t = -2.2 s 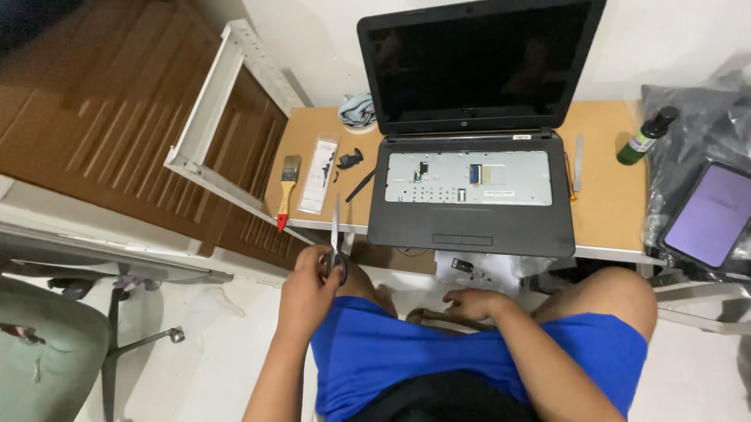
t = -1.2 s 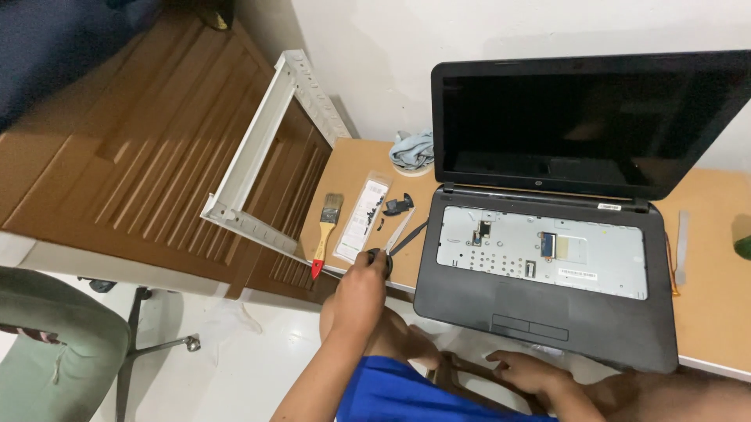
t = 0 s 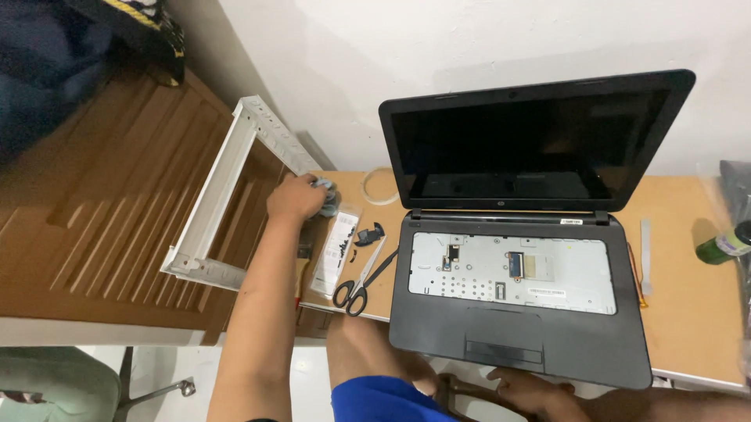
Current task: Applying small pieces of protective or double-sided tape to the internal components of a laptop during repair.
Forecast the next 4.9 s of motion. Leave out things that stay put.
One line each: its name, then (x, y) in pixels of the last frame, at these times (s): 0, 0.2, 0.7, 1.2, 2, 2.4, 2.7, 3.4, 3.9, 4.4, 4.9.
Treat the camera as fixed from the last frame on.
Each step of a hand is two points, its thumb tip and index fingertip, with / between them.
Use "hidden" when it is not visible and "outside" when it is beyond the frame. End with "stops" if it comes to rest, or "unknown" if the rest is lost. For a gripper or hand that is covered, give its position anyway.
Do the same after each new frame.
light blue cloth: (327, 197) (308, 209) stops
roll of white double-sided tape: (380, 186) (380, 186) (356, 198) (521, 383) (528, 421) (494, 371) (506, 370) (511, 374) (491, 386) outside outside
left hand: (320, 186)/(315, 176) (354, 178)/(355, 179) (356, 220)/(357, 219) outside/(516, 421) (494, 396)/(528, 415) (446, 382)/(454, 373) (473, 395)/(473, 385) (477, 404)/(464, 401) (468, 406)/(468, 399) outside outside/(455, 414)
right hand: (501, 387)/(486, 379) (498, 387)/(487, 379) (493, 421)/outside outside/(522, 339) outside/(528, 406) (491, 414)/(491, 406) (489, 412)/(488, 399) (485, 417)/(493, 405) (474, 420)/(487, 411) outside outside

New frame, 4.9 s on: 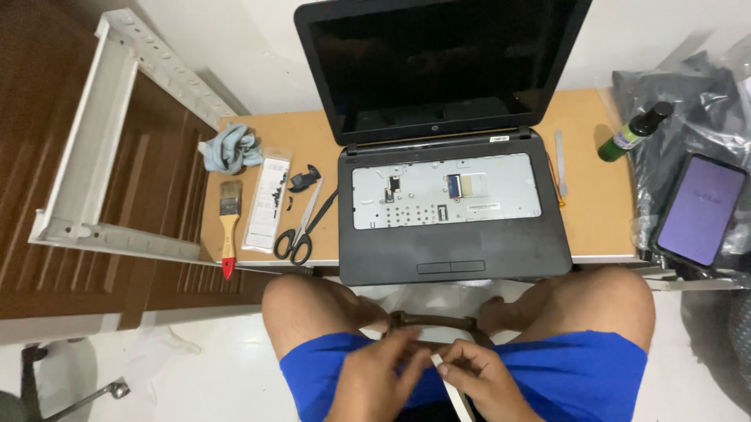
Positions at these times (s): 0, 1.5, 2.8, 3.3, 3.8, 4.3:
black-handled scissors: (302, 229) (409, 322) (399, 330) (390, 332) (312, 339) (325, 389)
roll of white double-sided tape: (454, 389) (461, 340) (454, 338) (433, 354) (444, 355) (400, 384)
left hand: (424, 355)/(417, 330) (401, 369)/(402, 313) (376, 363)/(381, 337) (387, 374)/(389, 342) (328, 360)/(314, 331) (348, 418)/(338, 386)
right hand: (438, 366)/(448, 373) (434, 318)/(435, 316) (426, 320)/(430, 318) (420, 332)/(424, 331) (434, 325)/(436, 331) (382, 360)/(381, 358)

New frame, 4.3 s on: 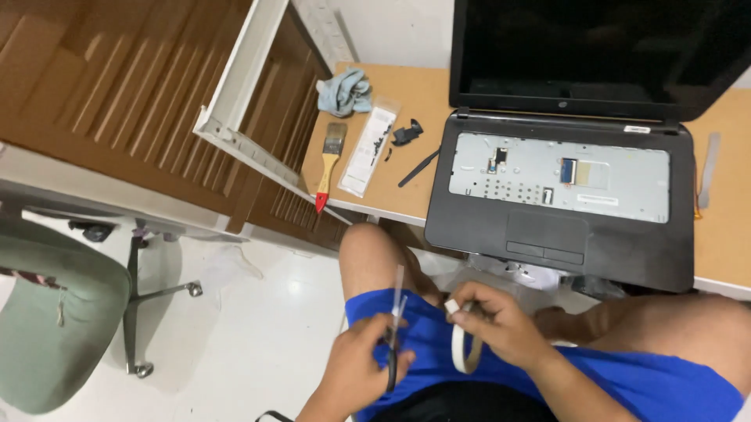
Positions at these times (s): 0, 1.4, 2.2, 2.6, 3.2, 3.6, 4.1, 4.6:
black-handled scissors: (395, 324) (400, 344) (410, 307) (353, 264) (317, 272) (423, 289) (424, 294) (442, 320)
roll of white double-sided tape: (467, 341) (488, 366) (465, 348) (460, 348) (462, 346) (462, 352) (475, 346) (474, 349)
left hand: (409, 356)/(404, 326) (412, 404)/(441, 368) (436, 320)/(425, 309) (359, 276)/(355, 270) (341, 274)/(325, 276) (450, 311)/(442, 288) (439, 314)/(434, 285) (420, 352)/(436, 317)
right hand: (453, 314)/(452, 313) (467, 335)/(484, 331) (437, 319)/(449, 313) (431, 323)/(432, 311) (435, 321)/(439, 312) (446, 331)/(443, 317) (457, 319)/(458, 316) (457, 332)/(459, 321)

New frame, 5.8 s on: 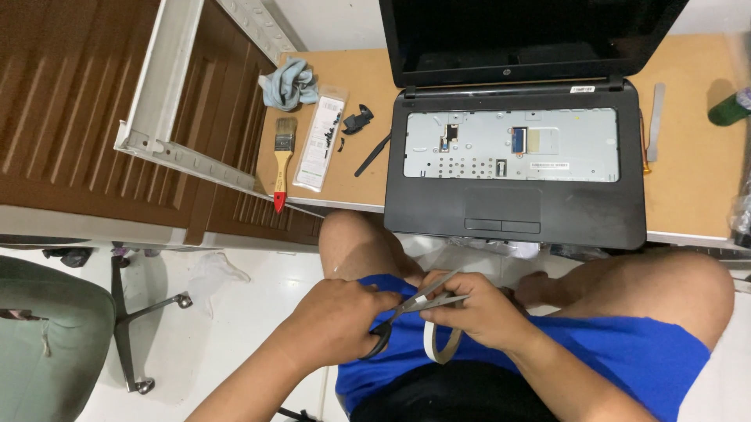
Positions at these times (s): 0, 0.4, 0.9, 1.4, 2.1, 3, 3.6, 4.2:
black-handled scissors: (402, 308) (390, 302) (377, 294) (317, 272) (323, 270) (355, 267) (332, 176) (336, 155)
roll of white double-sided tape: (442, 331) (433, 325) (422, 315) (392, 243) (361, 175) (363, 169) stops
small cut piece of white tape: hidden hidden (395, 283) (326, 258) (332, 259) (368, 250) (504, 203) (546, 185)
left hand: (380, 336)/(400, 305) (362, 329)/(375, 308) (347, 317)/(355, 302) (302, 308)/(308, 283) (296, 304)/(301, 285) (334, 285)/(335, 262) (328, 193)/(314, 201) (316, 184)/(325, 166)
right hand: (420, 314)/(417, 311) (406, 306)/(407, 306) (391, 294)/(398, 298) (391, 234)/(372, 208) (355, 155)/(347, 130) (366, 235)/(377, 241) (521, 226)/(504, 208) (567, 217)/(550, 192)

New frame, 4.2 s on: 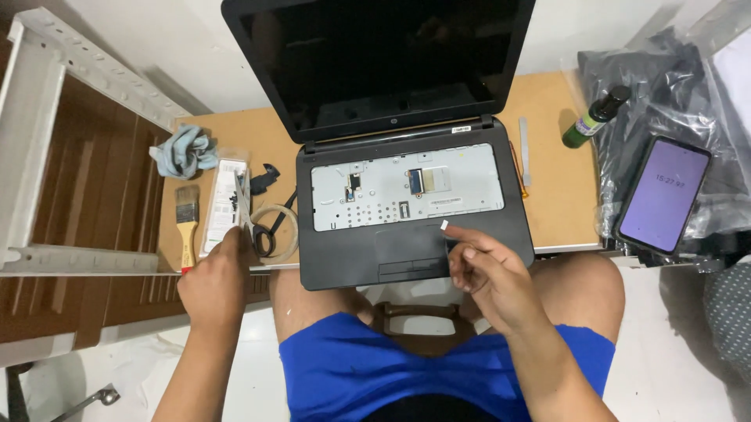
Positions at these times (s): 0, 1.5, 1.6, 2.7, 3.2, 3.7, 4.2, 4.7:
small cut piece of white tape: (445, 225) (420, 197) (413, 200) (433, 191) (435, 191) (411, 205) stops
left hand: (228, 254)/(235, 233) (384, 240)/(387, 234) (383, 239)/(384, 234) (390, 245)/(389, 242) (378, 237)/(378, 231) (386, 216)/(386, 215) (385, 216)/(385, 213) (393, 216)/(392, 214)
right hand: (466, 253)/(449, 230) (430, 212)/(419, 201) (423, 214)/(413, 204) (440, 209)/(433, 196) (440, 210)/(434, 192) (417, 218)/(413, 205) (414, 221)/(410, 207) (419, 212)/(413, 210)

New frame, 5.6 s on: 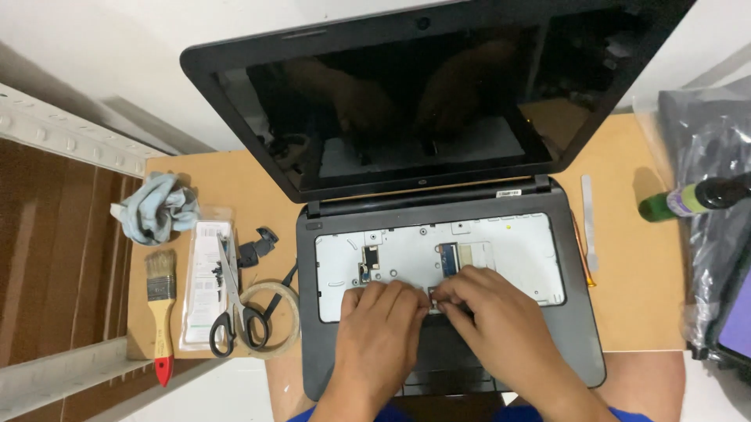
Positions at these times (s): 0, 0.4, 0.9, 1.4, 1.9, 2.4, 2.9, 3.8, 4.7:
left hand: (420, 304)/(422, 310) (426, 295)/(426, 300) (429, 295)/(425, 299) (429, 293)/(426, 299) (431, 293)/(424, 300) (408, 295)/(401, 300) (375, 338)/(376, 336) (395, 380)/(396, 373) (392, 378)/(391, 373)

